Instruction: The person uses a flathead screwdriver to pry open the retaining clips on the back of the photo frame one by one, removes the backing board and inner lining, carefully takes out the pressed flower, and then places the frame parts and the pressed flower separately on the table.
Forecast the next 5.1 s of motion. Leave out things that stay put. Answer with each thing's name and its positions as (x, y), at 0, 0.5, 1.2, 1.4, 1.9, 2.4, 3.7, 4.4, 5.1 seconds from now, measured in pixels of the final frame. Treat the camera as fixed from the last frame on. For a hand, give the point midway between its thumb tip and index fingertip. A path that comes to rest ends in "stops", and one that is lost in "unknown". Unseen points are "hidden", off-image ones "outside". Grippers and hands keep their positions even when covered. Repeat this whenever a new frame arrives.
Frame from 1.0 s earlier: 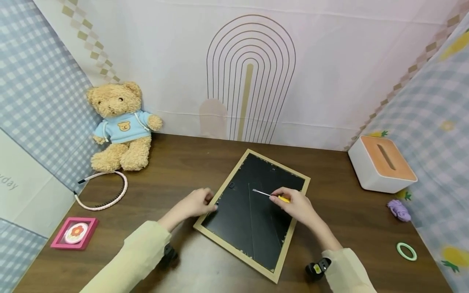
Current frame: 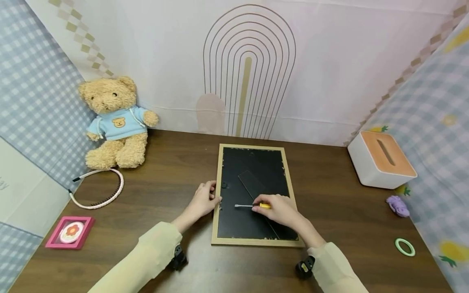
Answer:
wooden photo frame: (256, 193) (255, 193) (255, 193) (255, 193) (255, 193) (255, 193) (255, 201) (255, 210) (255, 210)
yellow-handled flathead screwdriver: (259, 206) (247, 204) (240, 201) (232, 203) hidden hidden (251, 175) (239, 176) (234, 175)
black backing board with stand: (256, 193) (255, 193) (255, 193) (255, 193) (255, 193) (255, 193) (255, 201) (255, 210) (255, 210)
left hand: (221, 191) (221, 200) (221, 200) (221, 200) (222, 206) (223, 204) (221, 177) (219, 186) (219, 187)
right hand: (255, 207) (243, 207) (235, 204) (232, 203) (219, 195) (223, 197) (246, 177) (236, 178) (232, 177)

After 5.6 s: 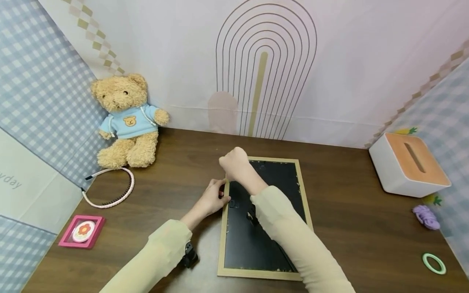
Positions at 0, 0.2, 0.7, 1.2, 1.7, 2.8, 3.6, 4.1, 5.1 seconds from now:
wooden photo frame: (266, 215) (266, 215) (266, 215) (266, 215) (267, 215) (272, 228) (274, 214) (272, 211) (272, 210)
yellow-handled flathead screwdriver: hidden hidden hidden (273, 180) (297, 200) (293, 198) (290, 197) (262, 197) (244, 196)
black backing board with stand: (266, 215) (266, 215) (266, 215) (266, 215) (267, 215) (272, 228) (274, 214) (272, 211) (272, 210)
left hand: (230, 188) (230, 188) (230, 188) (230, 188) (232, 166) (230, 175) (223, 203) (221, 196) (222, 195)
right hand: (232, 172) (228, 172) (223, 170) (268, 182) (290, 199) (289, 197) (285, 197) (257, 198) (240, 198)

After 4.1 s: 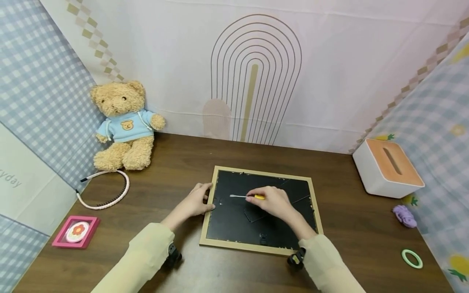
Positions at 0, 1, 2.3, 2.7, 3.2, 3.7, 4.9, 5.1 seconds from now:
yellow-handled flathead screwdriver: (254, 197) (236, 196) (236, 191) (237, 193) (234, 192) (223, 193) hidden hidden
right hand: (249, 198) (232, 198) (231, 194) (232, 195) (229, 195) (227, 193) (208, 182) (216, 185)

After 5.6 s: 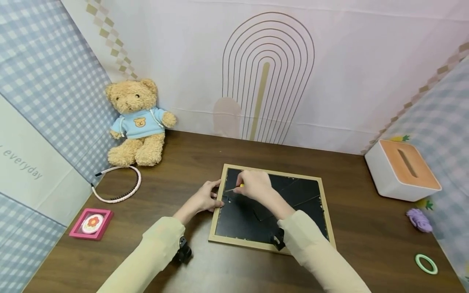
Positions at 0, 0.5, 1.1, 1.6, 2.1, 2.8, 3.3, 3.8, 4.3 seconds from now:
wooden photo frame: (272, 208) (272, 208) (272, 208) (272, 208) (272, 208) (270, 212) (260, 220) (259, 220) (262, 207)
yellow-handled flathead screwdriver: (239, 187) (285, 187) (334, 196) (360, 208) (361, 213) stops
black backing board with stand: (272, 208) (272, 208) (272, 208) (272, 208) (272, 208) (270, 212) (260, 220) (259, 220) (262, 207)
left hand: (224, 192) (223, 192) (223, 192) (223, 192) (223, 192) (223, 188) (229, 170) (212, 191) (221, 177)
right hand: (239, 190) (280, 187) (330, 194) (362, 208) (363, 213) (362, 208) (326, 196) (323, 203) (306, 203)

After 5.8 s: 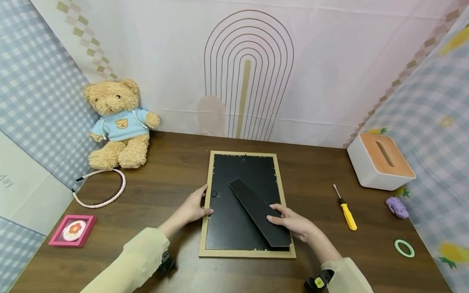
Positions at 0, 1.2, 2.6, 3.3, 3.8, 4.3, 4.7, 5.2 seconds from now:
right hand: (268, 214) (269, 207) (273, 221) (266, 207) (267, 203) (277, 212) (281, 212) (282, 209)

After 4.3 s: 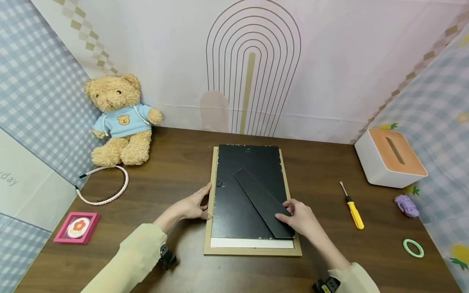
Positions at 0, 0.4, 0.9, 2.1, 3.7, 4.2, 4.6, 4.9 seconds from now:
wooden photo frame: (250, 199) (250, 199) (250, 199) (249, 200) (231, 205) stops
black backing board with stand: (251, 190) (251, 190) (251, 190) (265, 194) (312, 179) (314, 179) (319, 180) (319, 179)
left hand: (212, 200) (212, 200) (213, 200) (214, 186) (195, 190) stops
right hand: (282, 211) (286, 211) (287, 208) (300, 207) (345, 193) (349, 198) (356, 204) (320, 191)

